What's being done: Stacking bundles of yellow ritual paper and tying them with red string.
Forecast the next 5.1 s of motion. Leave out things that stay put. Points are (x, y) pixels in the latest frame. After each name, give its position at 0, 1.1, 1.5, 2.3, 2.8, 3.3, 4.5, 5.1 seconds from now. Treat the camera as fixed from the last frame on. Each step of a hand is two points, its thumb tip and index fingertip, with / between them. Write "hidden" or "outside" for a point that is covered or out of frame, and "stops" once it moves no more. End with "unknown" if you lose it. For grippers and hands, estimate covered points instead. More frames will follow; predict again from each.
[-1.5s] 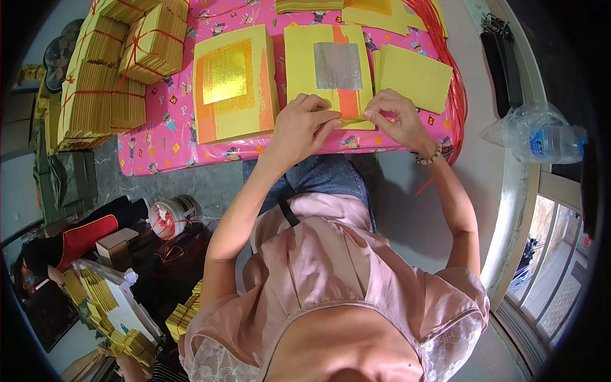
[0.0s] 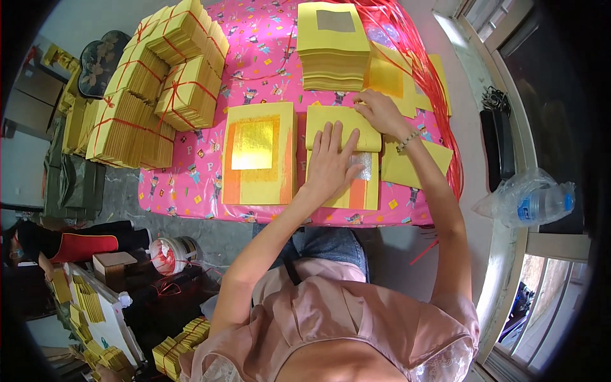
yellow ritual paper with silver foil: (344, 129) (342, 129) (343, 129) (341, 121) (386, 129) (425, 159) (410, 162) (412, 161)
left hand: (361, 165)/(357, 130) (361, 166)/(355, 135) (359, 167)/(349, 130) (333, 140)/(338, 119) (361, 152)/(385, 126) (404, 226)/(418, 200) (395, 203)/(400, 173) (397, 202)/(405, 172)
right hand: (356, 106)/(356, 100) (364, 155)/(363, 146) (362, 156)/(364, 148) (359, 141)/(365, 135) (425, 140)/(420, 131) (447, 171)/(444, 156) (430, 171)/(442, 158) (440, 163)/(445, 149)

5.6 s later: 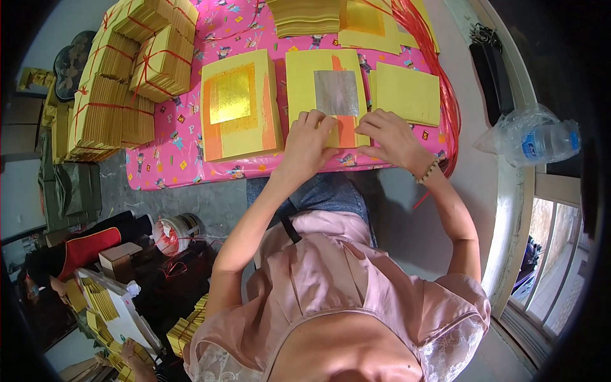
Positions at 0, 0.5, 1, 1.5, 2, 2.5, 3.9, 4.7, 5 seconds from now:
yellow ritual paper with silver foil: (327, 97) (326, 97) (326, 98) (326, 96) (325, 83) (324, 69) stops
right hand: (362, 149)/(363, 133) (362, 138)/(364, 135) (362, 136)/(365, 134) (362, 133)/(365, 133) (361, 107)/(361, 99) (342, 47)/(344, 44) (326, 55)/(324, 52) (351, 95)/(353, 88) (349, 95)/(351, 85)

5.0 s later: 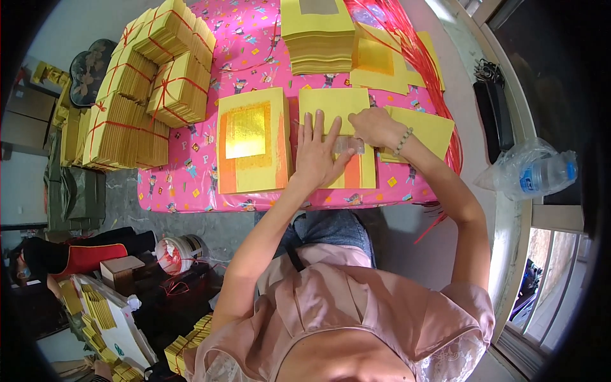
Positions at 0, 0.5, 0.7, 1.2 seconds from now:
yellow ritual paper with silver foil: (334, 112) (333, 104) (328, 99) (376, 80)
right hand: (357, 135)/(359, 125) (354, 129)/(354, 121) (351, 114)/(354, 107) (420, 95)/(423, 77)

